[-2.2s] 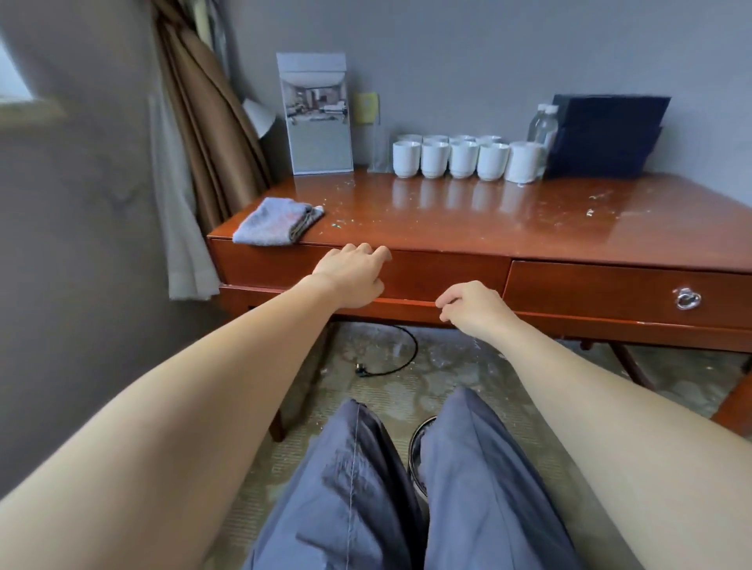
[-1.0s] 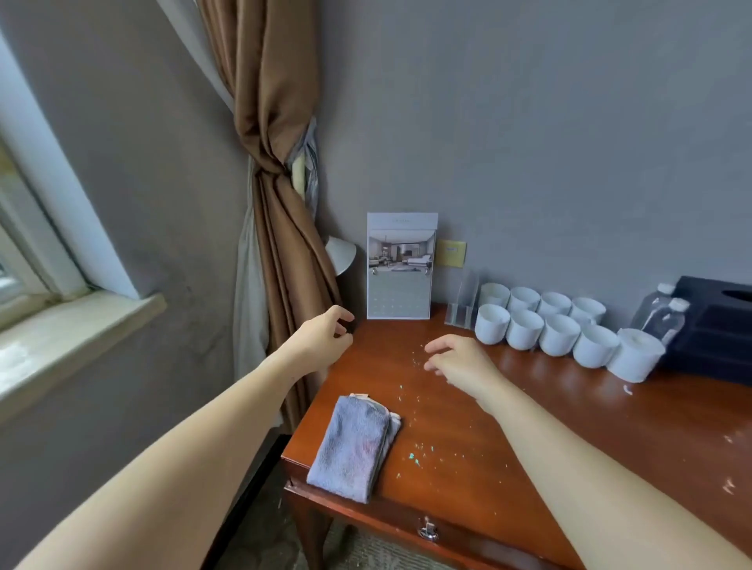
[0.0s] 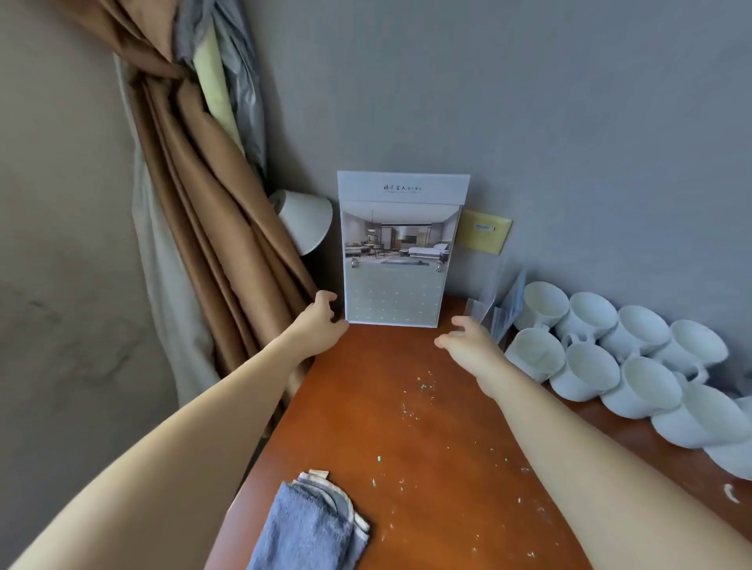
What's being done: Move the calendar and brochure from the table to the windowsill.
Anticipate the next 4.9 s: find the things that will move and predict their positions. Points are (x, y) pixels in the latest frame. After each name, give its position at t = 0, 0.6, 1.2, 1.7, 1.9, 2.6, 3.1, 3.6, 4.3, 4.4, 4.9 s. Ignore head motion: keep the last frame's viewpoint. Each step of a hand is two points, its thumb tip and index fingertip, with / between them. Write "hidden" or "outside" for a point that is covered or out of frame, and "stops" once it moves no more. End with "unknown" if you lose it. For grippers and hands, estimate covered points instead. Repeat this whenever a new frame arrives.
desk calendar with room photo: (398, 250) (396, 252) (368, 266) (164, 348) outside outside outside outside outside stops
left hand: (346, 321)/(331, 296) (354, 314)/(349, 311) (311, 348)/(314, 341) (114, 479)/(128, 456) outside outside outside outside outside outside outside/(130, 537)
right hand: (438, 339)/(453, 316) (428, 325)/(435, 310) (408, 324)/(407, 328) (272, 406)/(279, 390) (171, 500)/(161, 476) outside outside outside outside outside outside/(286, 535)

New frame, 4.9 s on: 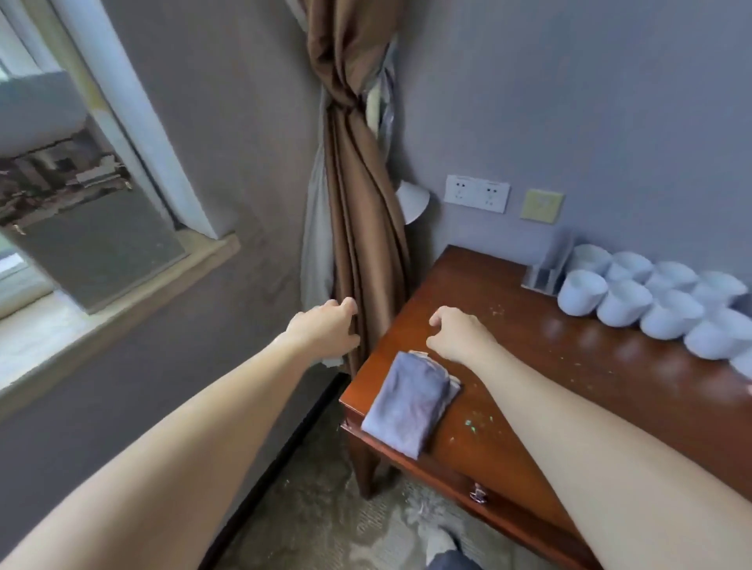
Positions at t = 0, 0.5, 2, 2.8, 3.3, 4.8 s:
acrylic stand with pale brochure: (538, 262) (538, 262) (438, 242) (108, 361) outside outside
acrylic stand with blue brochure: (556, 264) (556, 264) (477, 241) (179, 324) (56, 329) outside
left hand: (355, 334)/(352, 308) (487, 304)/(481, 286) (443, 245)/(436, 259) (107, 359)/(113, 359) outside outside
right hand: (431, 336)/(431, 320) (558, 315)/(563, 302) (483, 237)/(489, 243) (193, 310)/(196, 321) (73, 307)/(88, 315) (1, 325)/(9, 316)

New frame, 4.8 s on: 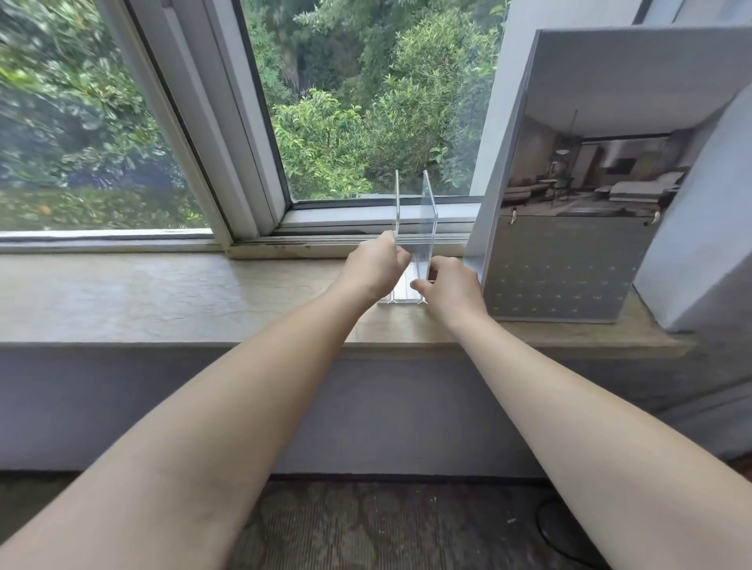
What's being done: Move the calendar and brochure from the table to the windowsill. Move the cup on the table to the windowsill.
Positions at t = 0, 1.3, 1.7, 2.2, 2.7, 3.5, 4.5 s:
left hand: (396, 251)/(391, 257) (560, 567)/(583, 491) outside outside unknown
right hand: (417, 281)/(428, 280) outside outside unknown

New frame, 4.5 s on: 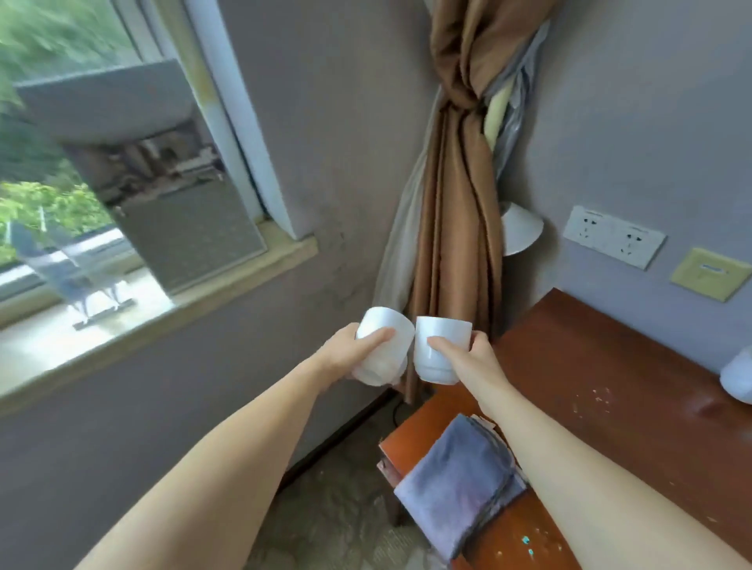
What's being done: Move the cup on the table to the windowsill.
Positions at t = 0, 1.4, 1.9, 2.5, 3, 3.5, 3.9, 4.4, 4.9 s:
white mug: (382, 346) outside outside outside outside outside stops
white mug: (442, 349) outside outside outside outside outside stops
left hand: (395, 329)/(383, 341) outside outside outside outside (155, 368)/(150, 315) (434, 408)/(449, 354) outside outside
right hand: (431, 339)/(457, 335) outside/(35, 295) outside/(37, 285) (4, 316)/(43, 278) outside/(41, 314) (188, 394)/(191, 380) (501, 439)/(503, 416) outside outside

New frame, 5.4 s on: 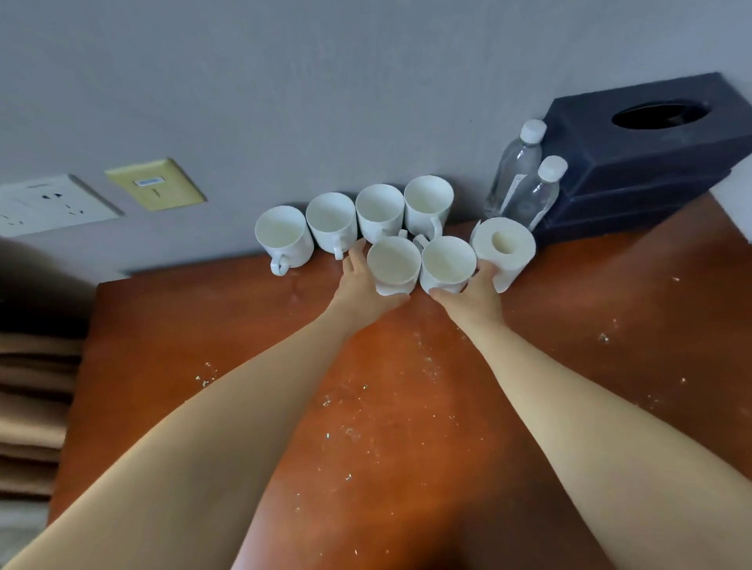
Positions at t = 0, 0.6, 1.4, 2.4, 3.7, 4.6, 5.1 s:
white mug: (394, 266) (383, 304) outside hidden hidden hidden hidden
white mug: (448, 264) (438, 293) (166, 543) hidden hidden hidden hidden
left hand: (410, 297)/(363, 242) (407, 327)/(368, 282) outside unknown
right hand: (432, 291)/(471, 263) (407, 308)/(459, 286) outside/(179, 504) unknown

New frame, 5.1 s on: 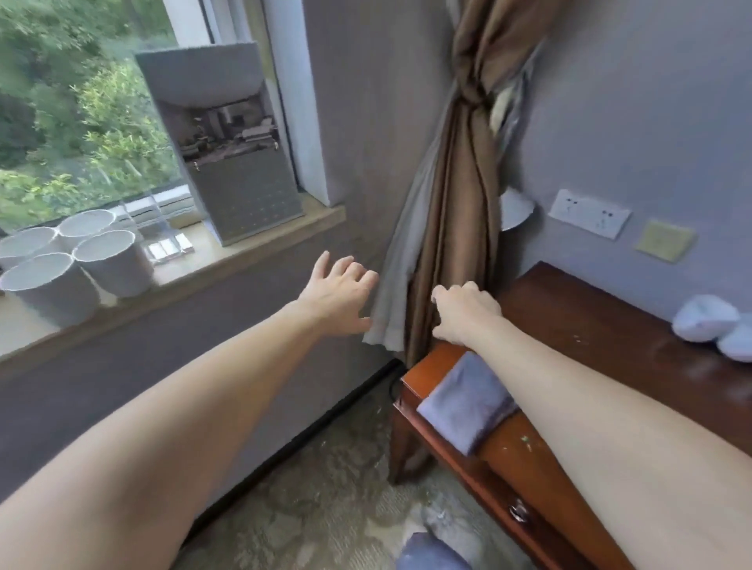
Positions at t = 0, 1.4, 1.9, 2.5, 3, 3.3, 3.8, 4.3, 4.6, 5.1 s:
white mug: (704, 319) (704, 319) (692, 332) (578, 292) (382, 239) (167, 248) outside outside outside outside
white mug: (739, 340) (739, 340) (740, 369) (634, 350) (433, 229) (245, 234) outside outside outside (27, 279)
left hand: (370, 318)/(375, 272) (690, 354)/(689, 330) (699, 336)/(689, 350) (579, 291)/(574, 309) (373, 233)/(372, 264) (139, 248)/(153, 277) outside outside outside outside
right hand: (436, 325)/(438, 298) outside (740, 360)/(727, 369) (646, 351)/(638, 361) (445, 237)/(446, 256) (246, 242)/(253, 265) outside outside outside (0, 282)/(7, 305)

